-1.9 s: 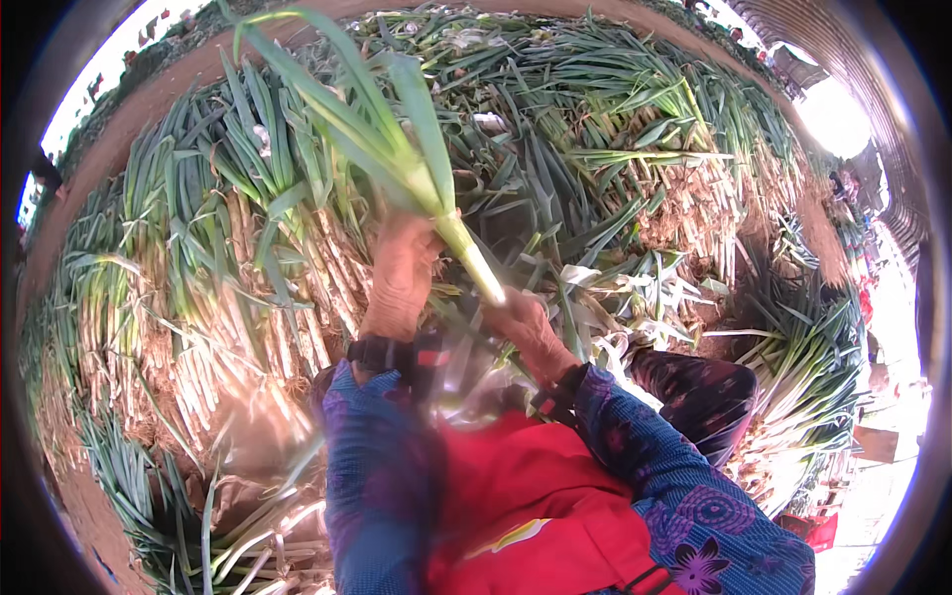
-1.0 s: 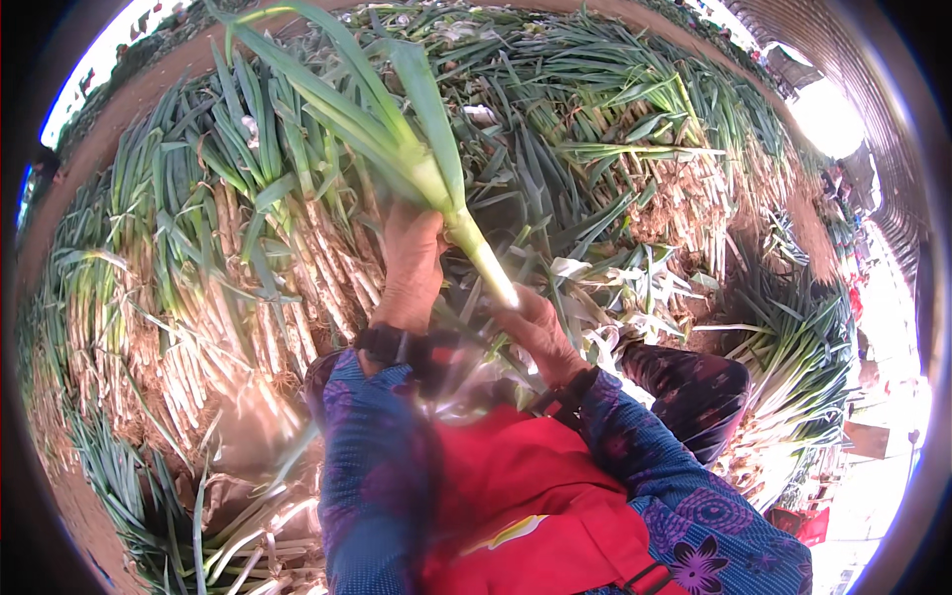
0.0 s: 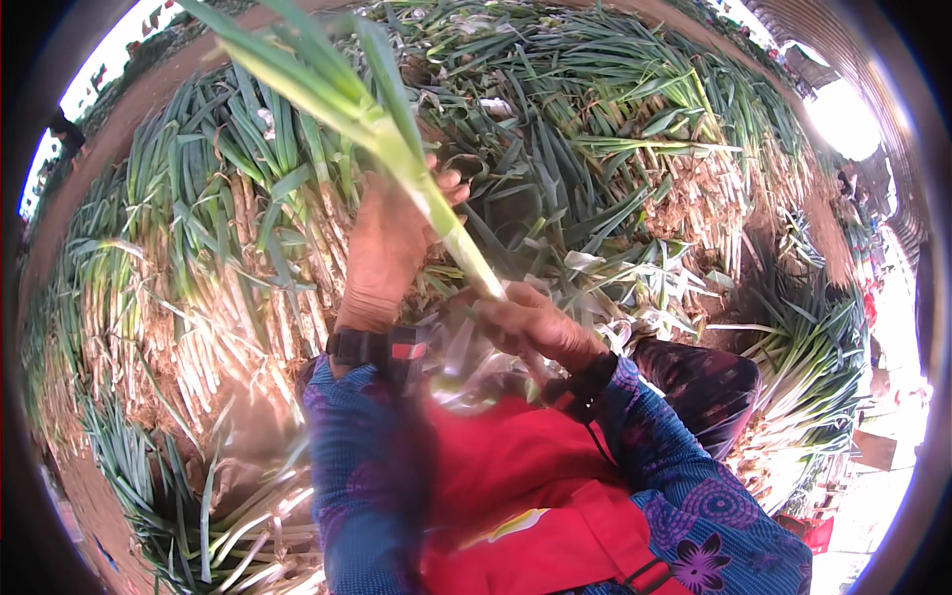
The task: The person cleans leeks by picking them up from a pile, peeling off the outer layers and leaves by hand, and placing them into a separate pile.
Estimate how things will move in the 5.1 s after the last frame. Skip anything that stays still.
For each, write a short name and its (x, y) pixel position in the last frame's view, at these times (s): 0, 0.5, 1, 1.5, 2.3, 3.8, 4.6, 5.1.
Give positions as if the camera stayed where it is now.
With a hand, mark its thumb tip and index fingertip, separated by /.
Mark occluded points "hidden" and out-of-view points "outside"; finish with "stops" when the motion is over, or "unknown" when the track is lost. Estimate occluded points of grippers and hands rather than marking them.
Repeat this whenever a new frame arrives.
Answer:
leek with white stalk and green leaves: (416, 181) (433, 206) (445, 211) (416, 197) (297, 203) (365, 231) (352, 243) (340, 241)
left hand: (394, 172)/(441, 161) (427, 198)/(441, 188) (456, 208)/(452, 199) (421, 189)/(419, 187) (274, 188)/(288, 183) (330, 175)/(358, 189) (315, 179)/(331, 199) (326, 194)/(338, 188)
right hand: (487, 306)/(462, 310) (490, 259)/(491, 246) (470, 252)/(485, 238) (492, 246)/(501, 244) (616, 372)/(618, 368) (450, 312)/(450, 303) (481, 276)/(471, 278) (580, 363)/(581, 361)

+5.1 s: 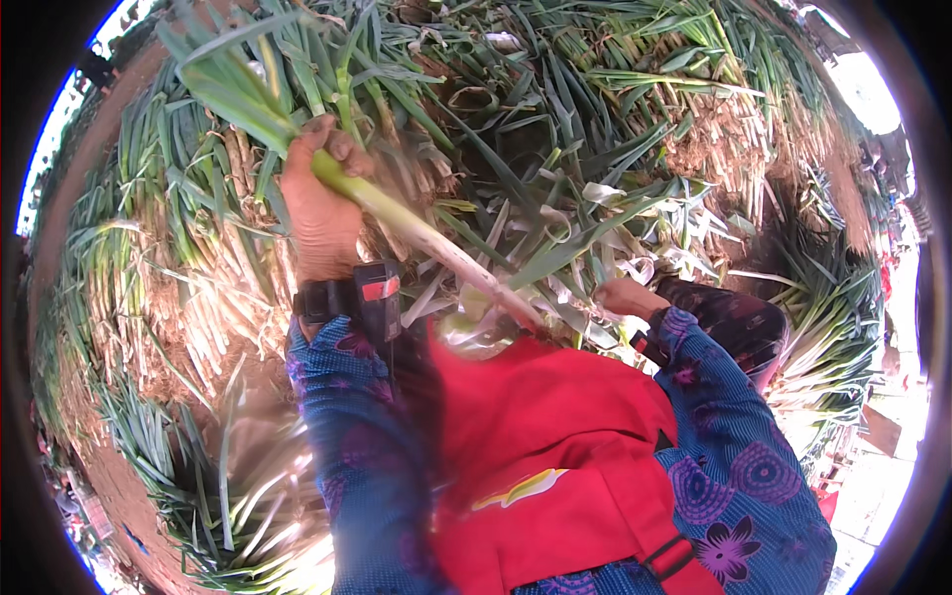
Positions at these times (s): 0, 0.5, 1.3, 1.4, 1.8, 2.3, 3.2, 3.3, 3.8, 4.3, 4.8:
leek with white stalk and green leaves: (336, 176) (367, 170) (345, 183) (340, 183) (326, 189) (346, 184) (357, 185) (358, 185) (363, 187) stops
left hand: (317, 127)/(330, 120) (368, 133)/(393, 110) (318, 130)/(339, 113) (307, 127)/(326, 110) (272, 132)/(288, 119) (311, 125)/(310, 128) (332, 122)/(313, 126) stops
right hand: (600, 302)/(601, 299) (441, 249)/(436, 234) (518, 203)/(516, 205) (531, 223)/(524, 218) (567, 321)/(569, 313) (551, 254)/(547, 240) (451, 233)/(455, 223) (460, 223)/(460, 219) (449, 225)/(453, 228) (450, 241)/(452, 237) (453, 239)/(456, 239)

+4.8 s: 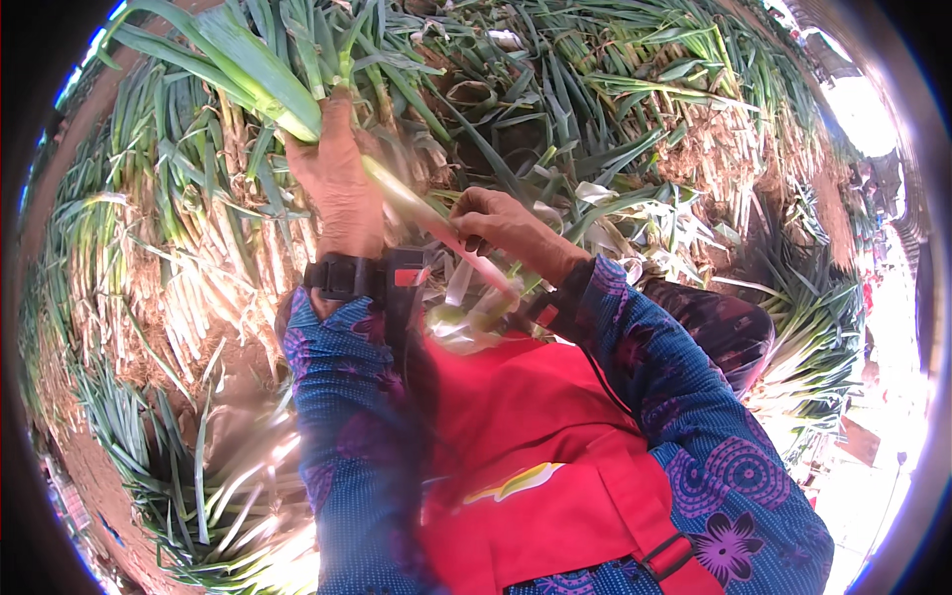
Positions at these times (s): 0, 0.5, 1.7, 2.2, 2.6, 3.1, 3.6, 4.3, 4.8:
leek with white stalk and green leaves: (369, 167) (360, 168) (309, 188) (354, 197) (313, 226) (382, 158) (421, 173) (434, 158) (453, 156)
left hand: (350, 91)/(329, 93) (330, 97)/(314, 99) (245, 121)/(250, 141) (263, 134)/(269, 155) (281, 160)/(285, 175) (379, 140)/(370, 132) (424, 151)/(406, 139) (411, 144)/(373, 119) (433, 157)/(408, 157)
right hand: (455, 225)/(456, 225) (473, 191)/(469, 188) (499, 278)/(499, 264) (593, 291)/(572, 303) (640, 394)/(629, 394) (614, 250)/(617, 214) (534, 280)/(522, 255) (550, 282)/(530, 263) (550, 268)/(538, 257)

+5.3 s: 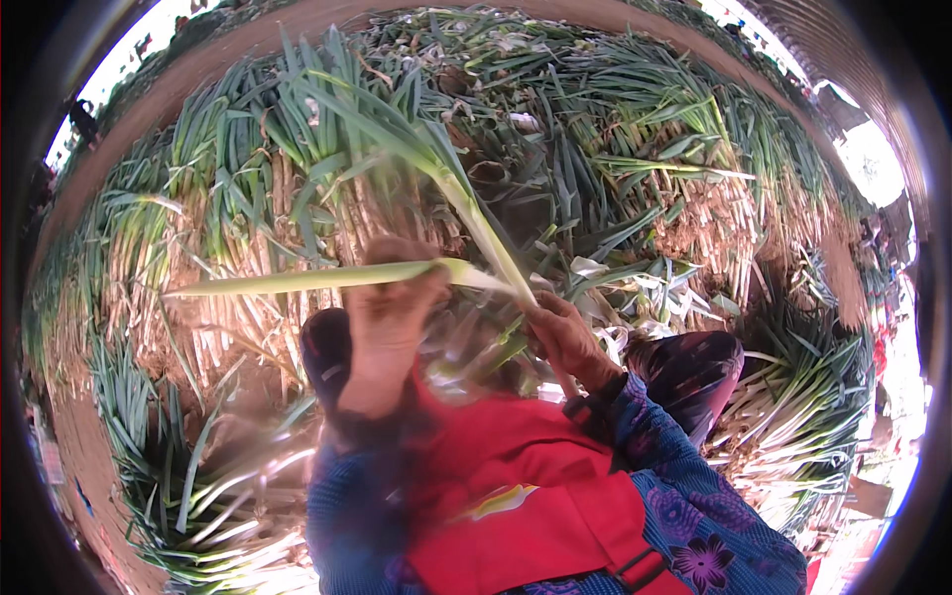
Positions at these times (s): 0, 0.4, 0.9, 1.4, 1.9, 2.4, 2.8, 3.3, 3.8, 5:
leek with white stalk and green leaves: (464, 205) (493, 188) (478, 178) (471, 180) (487, 178) (463, 177) (434, 205) (429, 258) (348, 250) (141, 469)
left hand: (444, 274)/(422, 255) (434, 261)/(437, 269) (498, 227)/(504, 224) (490, 233)/(502, 228) (523, 240)/(536, 239) (490, 293)/(494, 303) (467, 215)/(476, 237) (417, 202)/(444, 224) (302, 208)/(338, 222) (103, 478)/(115, 469)
right hand: (535, 306)/(521, 304) (550, 300)/(526, 302) (558, 314)/(525, 326) (551, 322)/(526, 326) (565, 321)/(533, 338) (551, 308)/(521, 321) (531, 292)/(494, 308) (545, 281)/(509, 288) (573, 279)/(551, 275) (681, 281)/(675, 276)

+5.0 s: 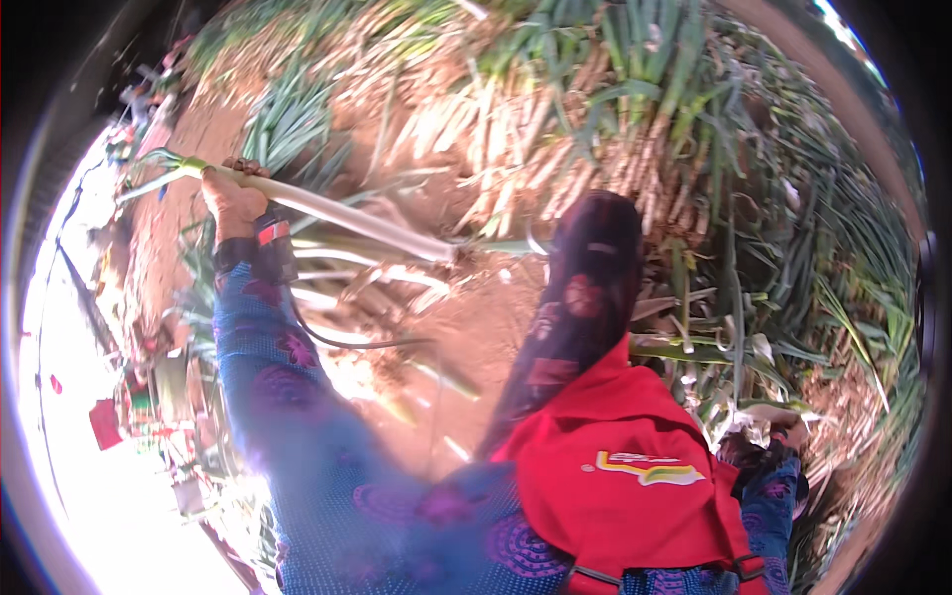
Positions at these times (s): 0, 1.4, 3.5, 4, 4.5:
bunch of leek peelings and loose leaves: (714, 364) (714, 364) (704, 354) (666, 340) (652, 330)
left hand: (207, 167)/(231, 166) (693, 144)/(692, 139) unknown
right hand: (792, 417)/(791, 409) (787, 389)/(792, 385) (781, 397)/(785, 392) (728, 377)/(737, 373) (670, 373)/(674, 368)

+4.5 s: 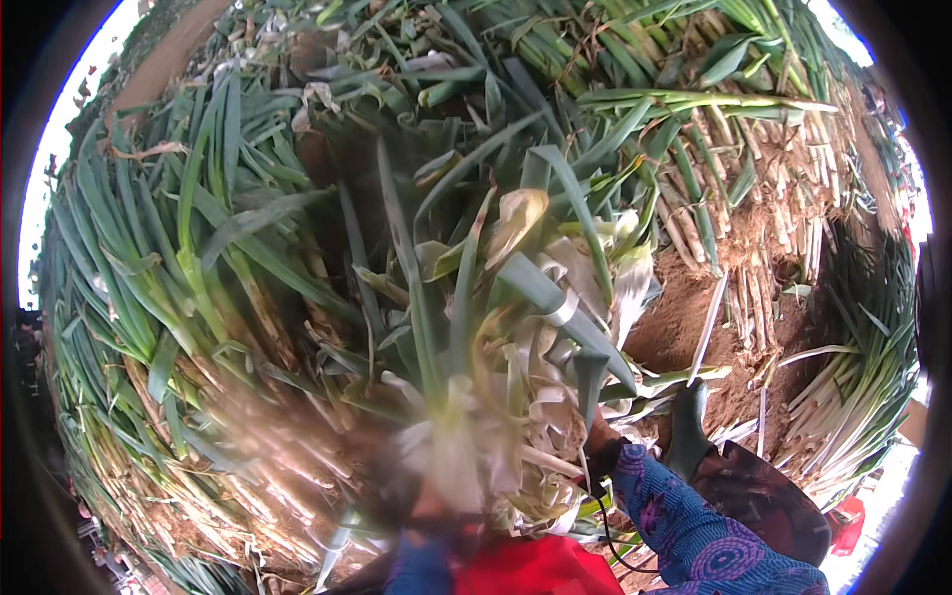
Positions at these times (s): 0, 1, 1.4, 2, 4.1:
bunch of leek peelings and loose leaves: (513, 372) (564, 331) hidden hidden hidden
right hand: (572, 402)/(573, 384) (631, 347)/(586, 303) unknown

